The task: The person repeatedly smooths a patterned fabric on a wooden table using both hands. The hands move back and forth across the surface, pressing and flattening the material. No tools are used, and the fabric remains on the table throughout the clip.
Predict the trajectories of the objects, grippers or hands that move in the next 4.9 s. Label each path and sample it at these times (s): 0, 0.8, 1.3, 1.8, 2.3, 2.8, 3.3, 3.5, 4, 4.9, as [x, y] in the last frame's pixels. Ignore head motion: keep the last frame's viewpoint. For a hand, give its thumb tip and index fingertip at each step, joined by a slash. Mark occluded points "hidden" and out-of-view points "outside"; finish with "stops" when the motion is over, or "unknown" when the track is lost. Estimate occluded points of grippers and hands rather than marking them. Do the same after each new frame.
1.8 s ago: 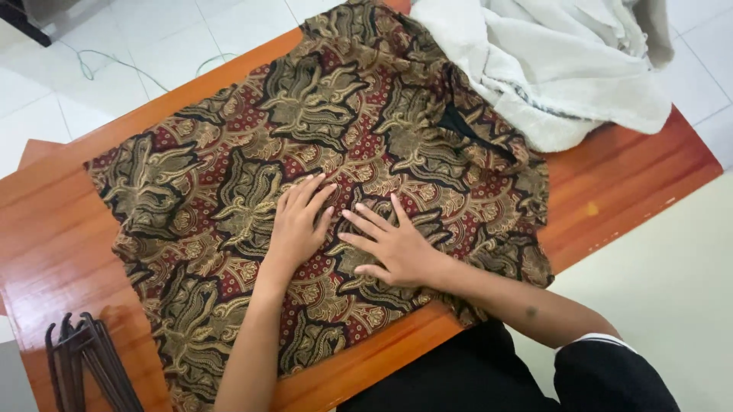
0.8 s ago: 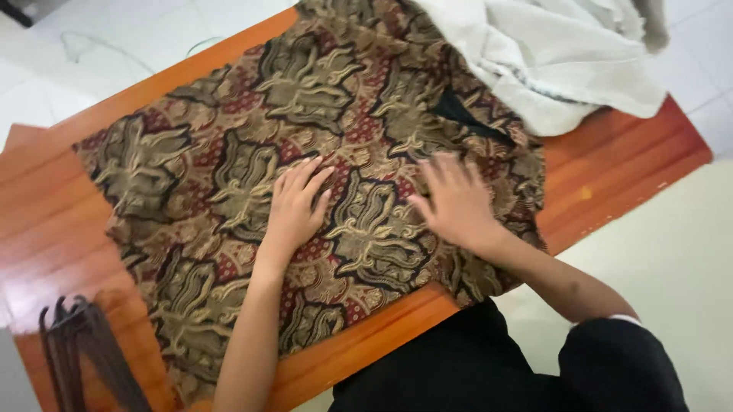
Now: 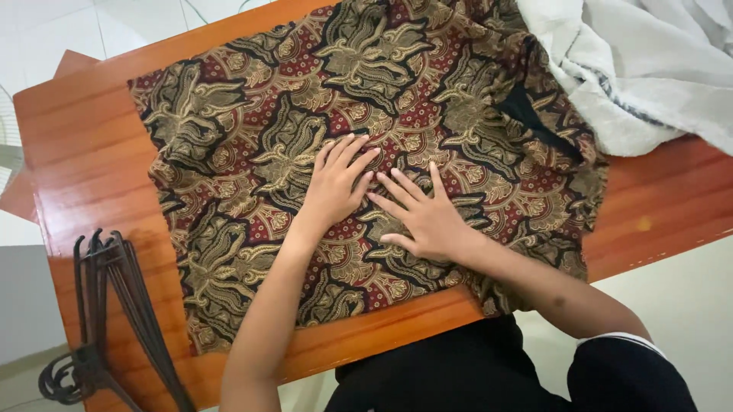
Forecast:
left hand: [370, 174]/[378, 152] [367, 174]/[375, 152] [366, 173]/[369, 145] [363, 174]/[370, 149] [360, 171]/[368, 148] [359, 169]/[366, 146] [361, 168]/[368, 145] [360, 169]/[367, 147] stops
right hand: [377, 239]/[370, 196] [426, 170]/[433, 129] [421, 146]/[431, 102] [433, 154]/[443, 114] [435, 176]/[439, 138] [419, 180]/[418, 141] [406, 188]/[399, 148] [447, 148]/[459, 108] [424, 170]/[433, 128] [422, 176]/[435, 131]

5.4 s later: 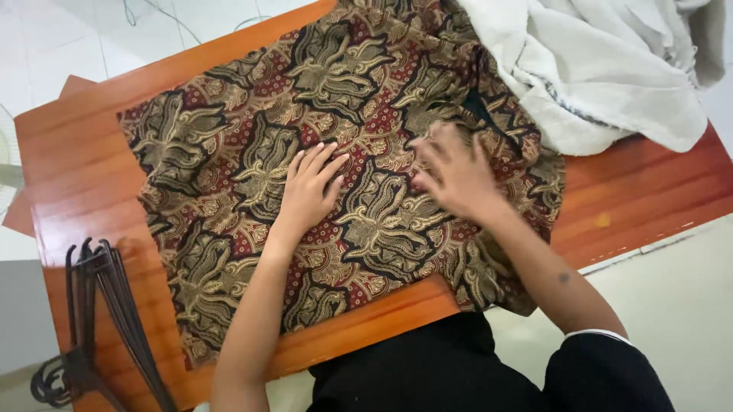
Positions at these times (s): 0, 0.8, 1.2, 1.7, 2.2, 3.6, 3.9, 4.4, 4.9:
right hand: [411, 178]/[417, 143] [377, 200]/[382, 152] [427, 159]/[444, 126] [418, 169]/[425, 135] [393, 197]/[394, 159] [382, 209]/[386, 158] [409, 180]/[416, 139] [398, 188]/[397, 144] [406, 205]/[404, 162]

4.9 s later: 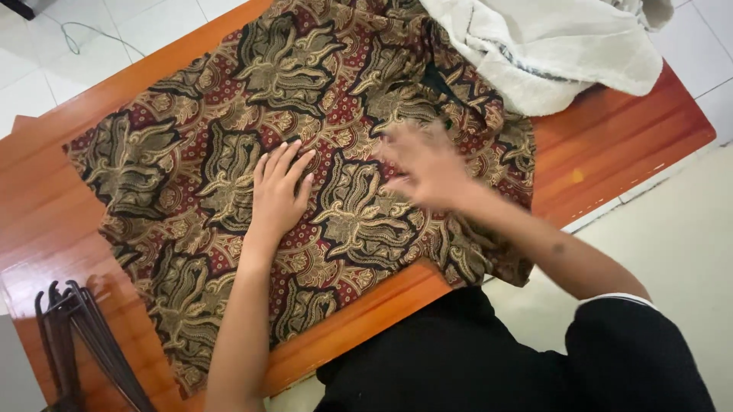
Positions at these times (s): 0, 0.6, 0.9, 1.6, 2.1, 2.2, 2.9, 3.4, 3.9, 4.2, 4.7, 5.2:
brown and red batik shirt: [300, 160] [300, 166] [308, 164] [300, 175] [287, 172] [282, 172] [274, 177] [270, 173] [268, 172] [268, 174] [277, 170] [277, 172]
left hand: [310, 177]/[314, 153] [311, 222]/[291, 188] [324, 222]/[279, 177] [317, 221]/[270, 187] [190, 251]/[146, 238] [219, 236]/[161, 225] [196, 260]/[140, 261] [214, 283]/[178, 265] [339, 283]/[328, 244] [186, 277]/[137, 274] [223, 232]/[190, 207] [298, 231]/[273, 193]
right hand: [379, 186]/[369, 143] [399, 164]/[398, 125] [373, 171]/[367, 133] [313, 171]/[298, 133] [309, 176]/[295, 138] [307, 178]/[293, 140] [301, 184]/[287, 149] [299, 180]/[286, 146] [299, 183]/[287, 147] [300, 183]/[287, 148] [306, 186]/[288, 152] [307, 185]/[290, 149]

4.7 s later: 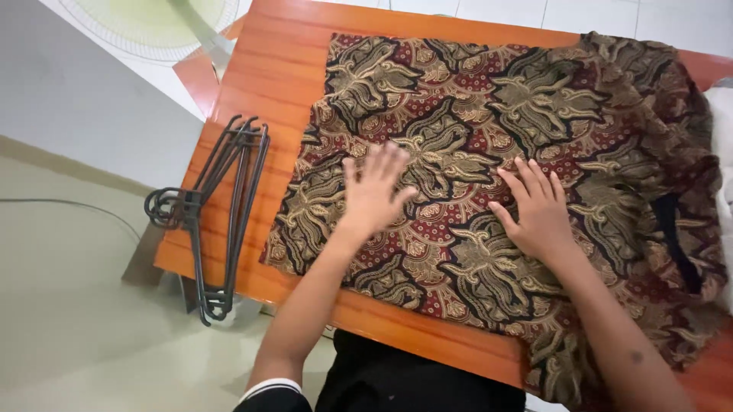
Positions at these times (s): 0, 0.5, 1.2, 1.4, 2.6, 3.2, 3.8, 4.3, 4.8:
left hand: [415, 190]/[404, 154] [463, 234]/[467, 191] [463, 224]/[465, 184] [463, 238]/[470, 200] [457, 247]/[462, 202] [464, 255]/[467, 210] [461, 260]/[465, 211] [463, 252]/[463, 203] [407, 184]/[373, 141]

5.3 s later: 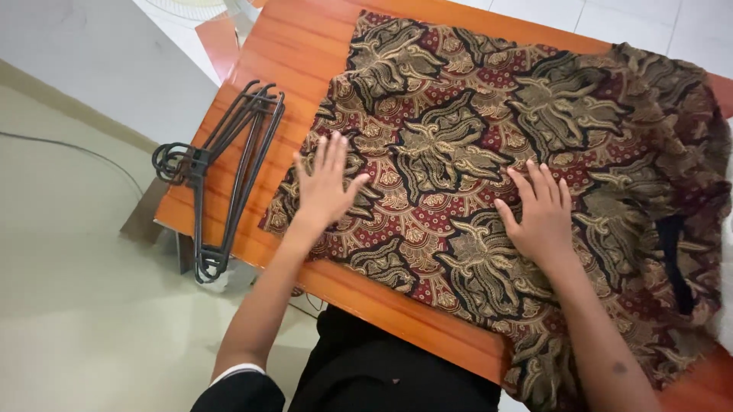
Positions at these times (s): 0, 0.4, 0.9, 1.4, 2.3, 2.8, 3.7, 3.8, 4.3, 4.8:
left hand: [369, 174]/[345, 140] [447, 269]/[453, 226] [449, 291]/[459, 246] [445, 234]/[446, 183] [393, 176]/[374, 139] [397, 178]/[376, 145] [440, 235]/[447, 197] [415, 202]/[406, 161] [430, 223]/[436, 185] [427, 214]/[428, 177]

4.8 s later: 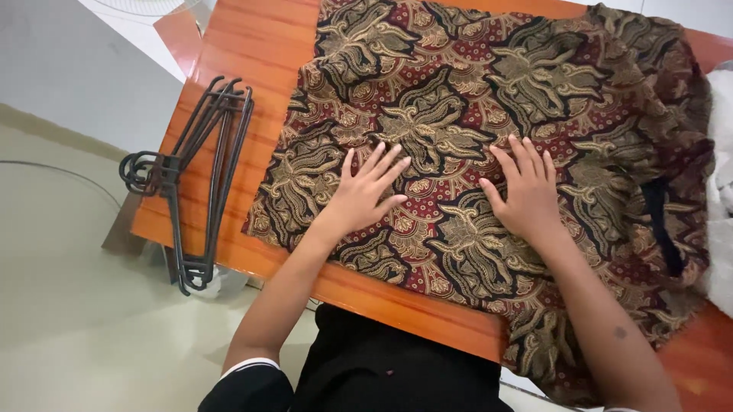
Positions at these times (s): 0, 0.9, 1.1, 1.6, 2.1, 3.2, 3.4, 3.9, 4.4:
left hand: [410, 198]/[408, 160] [356, 159]/[321, 129] [402, 193]/[389, 147] [387, 178]/[366, 137] [365, 161]/[324, 133] [355, 159]/[321, 128] [431, 229]/[422, 179] [364, 180]/[338, 140] [371, 170]/[352, 137]

